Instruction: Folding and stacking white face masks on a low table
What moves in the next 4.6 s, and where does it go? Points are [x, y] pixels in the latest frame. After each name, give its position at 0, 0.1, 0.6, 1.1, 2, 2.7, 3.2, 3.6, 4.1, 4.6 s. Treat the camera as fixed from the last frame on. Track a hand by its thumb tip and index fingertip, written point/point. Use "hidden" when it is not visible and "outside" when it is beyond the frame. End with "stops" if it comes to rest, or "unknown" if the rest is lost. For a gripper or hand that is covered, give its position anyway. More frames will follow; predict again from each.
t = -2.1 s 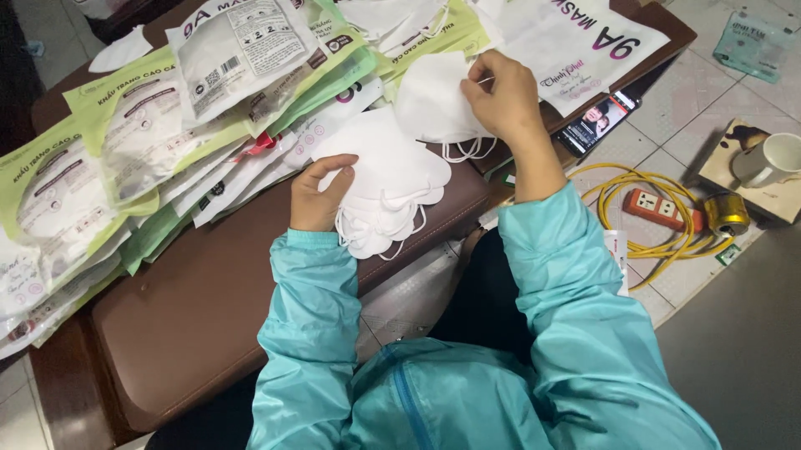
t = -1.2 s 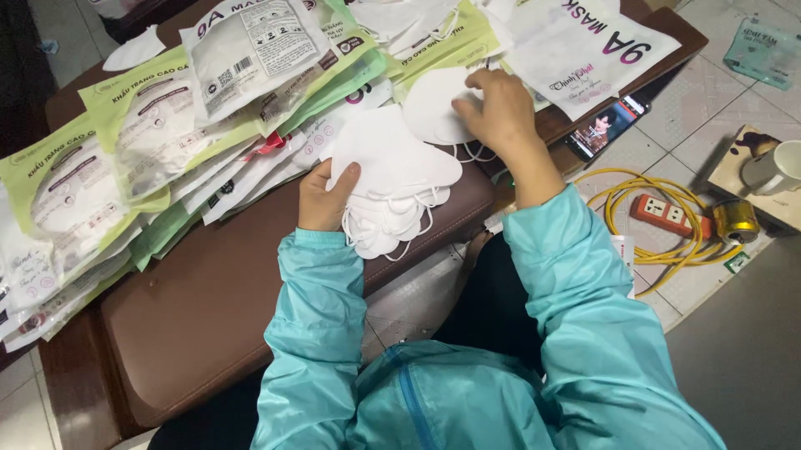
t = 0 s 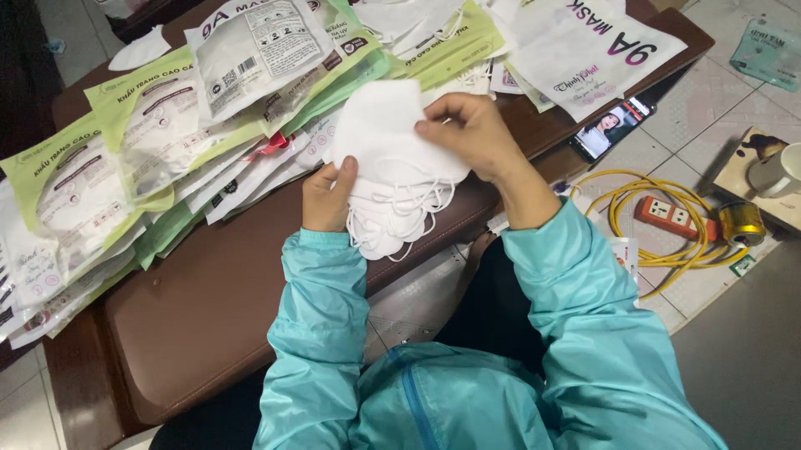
stack of white face masks: [390, 175] [390, 175] [398, 170] [397, 165] [391, 153] [394, 157] [395, 156] [398, 174] [375, 166] [347, 218]
single white face mask: [390, 129] [390, 131] [396, 144] [395, 150] [391, 146] [394, 150] [395, 149] hidden hidden hidden
single white face mask: hidden hidden hidden hidden hidden [454, 88] [445, 62] [411, 99] [363, 142] hidden
left hand: [352, 166]/[357, 166] [352, 164]/[359, 165] [355, 155]/[367, 159] [352, 160]/[363, 166] [359, 167]/[343, 154] [362, 168]/[364, 156] [361, 167]/[363, 156] [351, 161]/[358, 152] [342, 151]/[326, 135] [330, 190]/[324, 177]
right hand: [414, 127]/[421, 116] [415, 126]/[416, 125] [423, 118]/[414, 118] [426, 117]/[416, 117] [433, 103]/[427, 85] [477, 78]/[474, 65] [495, 59]/[493, 52] [454, 93]/[451, 78] [408, 160]/[407, 148] [352, 179]/[332, 143]

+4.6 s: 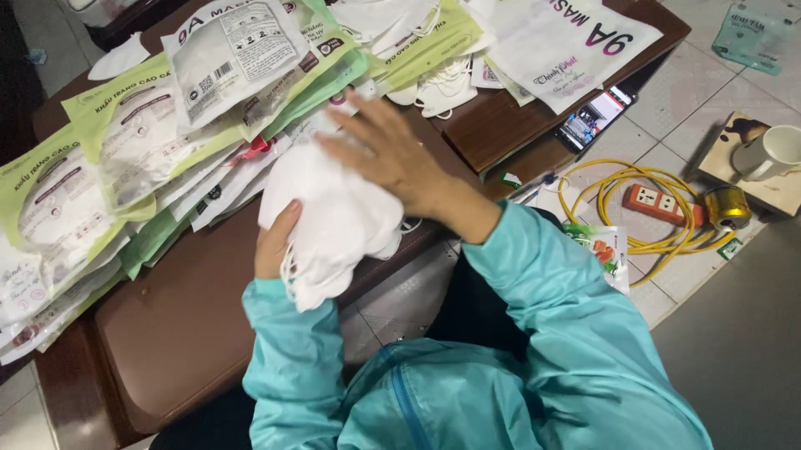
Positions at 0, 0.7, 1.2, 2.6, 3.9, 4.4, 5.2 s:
stack of white face masks: [328, 219] [259, 246] [279, 217] [281, 223] [271, 212] [266, 229] [267, 229]
left hand: [309, 191]/[305, 178] [284, 305]/[227, 247] [300, 291]/[286, 251] [305, 249]/[266, 231] [264, 241]/[244, 231] [256, 245]/[240, 226] [255, 247]/[245, 231]
right hand: [331, 179]/[307, 144] [291, 266]/[289, 233] [307, 233]/[308, 201] [310, 240]/[302, 216] [316, 165]/[319, 161] [301, 222]/[304, 213] [304, 213]/[306, 216]

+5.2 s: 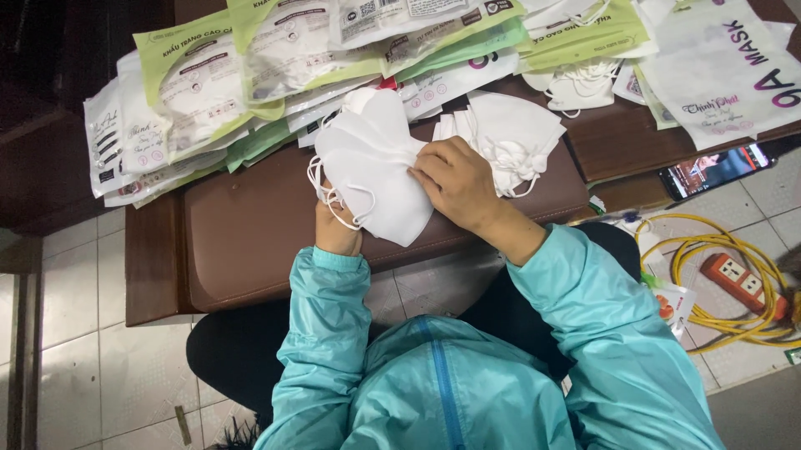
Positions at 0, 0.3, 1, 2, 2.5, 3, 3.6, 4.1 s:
stack of white face masks: [373, 169] [375, 173] [378, 162] [474, 212] [513, 209] [447, 172] [357, 210] [353, 167]
left hand: [353, 182]/[346, 165] [353, 181]/[347, 165] [378, 189]/[355, 167] [432, 212]/[430, 197] [456, 208]/[460, 194] [372, 153]/[391, 150] [352, 219]/[348, 201] [325, 187]/[321, 158]
right hand: [416, 166]/[418, 169] [413, 173]/[410, 161] [424, 164]/[430, 157] [478, 160]/[460, 124] [558, 131]/[533, 120] [456, 125]/[459, 117] [371, 189]/[360, 141] [368, 163]/[386, 138]

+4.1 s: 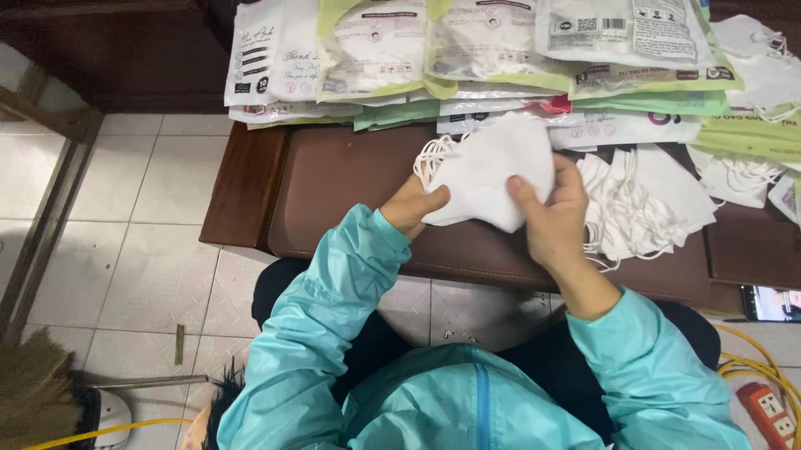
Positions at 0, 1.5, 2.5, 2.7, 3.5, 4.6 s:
stack of white face masks: [491, 172] [473, 200] [473, 203] stops
left hand: [456, 181]/[452, 149] [461, 201]/[459, 184] [462, 205]/[460, 186] stops
right hand: [516, 176]/[541, 158] [527, 201]/[522, 184] [533, 208]/[523, 189] [528, 211]/[521, 187] [525, 208]/[522, 181] [527, 219]/[516, 197]

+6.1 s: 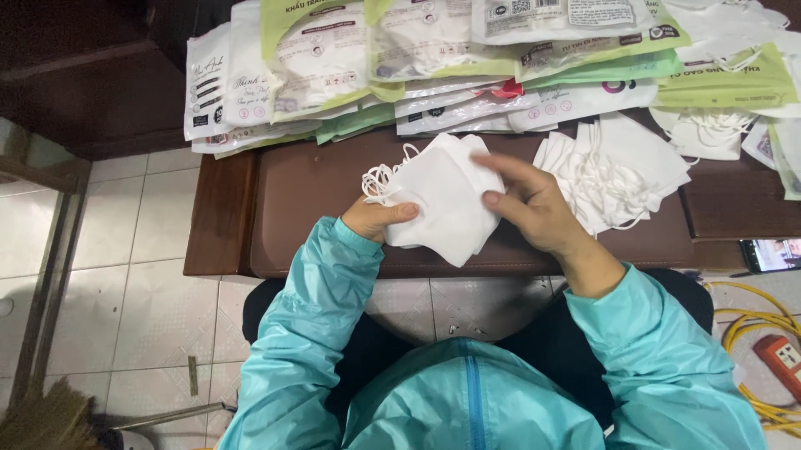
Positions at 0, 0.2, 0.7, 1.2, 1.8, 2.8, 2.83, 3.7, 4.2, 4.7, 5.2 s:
stack of white face masks: [443, 198] [441, 195] [443, 192] [445, 191] [445, 186] [432, 188] [431, 189] [426, 196] [424, 197] [402, 196] [359, 212]
loose pile of white face masks: [613, 170] [613, 170] [613, 170] [613, 170] [613, 170] [620, 173] [622, 175] [793, 48] [774, 72] stops
green plastic mask pouch: [723, 85] [723, 85] [723, 85] [723, 85] [723, 85] [723, 85] [723, 85] [723, 85] [708, 78] outside [468, 226]
left hand: [429, 208]/[427, 186] [431, 204]/[429, 182] [433, 199]/[429, 181] [435, 200]/[430, 185] [434, 211]/[402, 136] [454, 195]/[423, 143] [450, 198]/[423, 151] [443, 210]/[416, 161] [440, 209]/[416, 162] [423, 213]/[389, 157] [374, 234]/[358, 196]
right hand: [487, 200]/[479, 166] [487, 198]/[472, 178] [485, 215]/[475, 175] [493, 195]/[486, 145] [489, 199]/[486, 169] [554, 205]/[595, 144] [558, 204]/[594, 142] [746, 90]/outside [719, 103]/[718, 96] [774, 150]/[762, 165] [530, 265]/[517, 255]

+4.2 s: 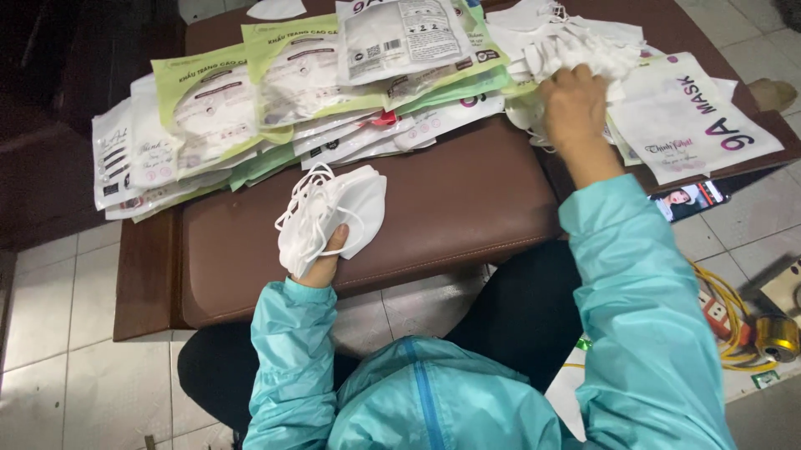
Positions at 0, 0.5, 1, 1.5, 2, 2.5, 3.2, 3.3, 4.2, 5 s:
stack of white face masks: [330, 219] [305, 222] [273, 243] [412, 234] [456, 214] [429, 240] [402, 247] [402, 246] [376, 193] [570, 32]
green plastic mask pouch: [538, 85] [589, 126] [374, 237] [340, 235] [346, 234] [342, 227] [344, 227] [344, 227] [376, 188] [570, 40]
left hand: [345, 227]/[319, 191] [324, 232]/[288, 191] [289, 260]/[272, 229] [427, 268]/[406, 242] [395, 254]/[388, 238] [373, 236]/[372, 229] [374, 243]/[373, 234] [377, 244]/[375, 233] [400, 277]/[398, 286] [412, 290]/[412, 288]
right hand: [552, 102]/[551, 98] [554, 133]/[554, 145] [432, 259]/[420, 253] [440, 260]/[437, 230] [471, 227]/[476, 213] [443, 249]/[449, 239] [412, 257]/[415, 243] [419, 259]/[418, 245] [424, 239]/[425, 230] [584, 48]/[581, 48]

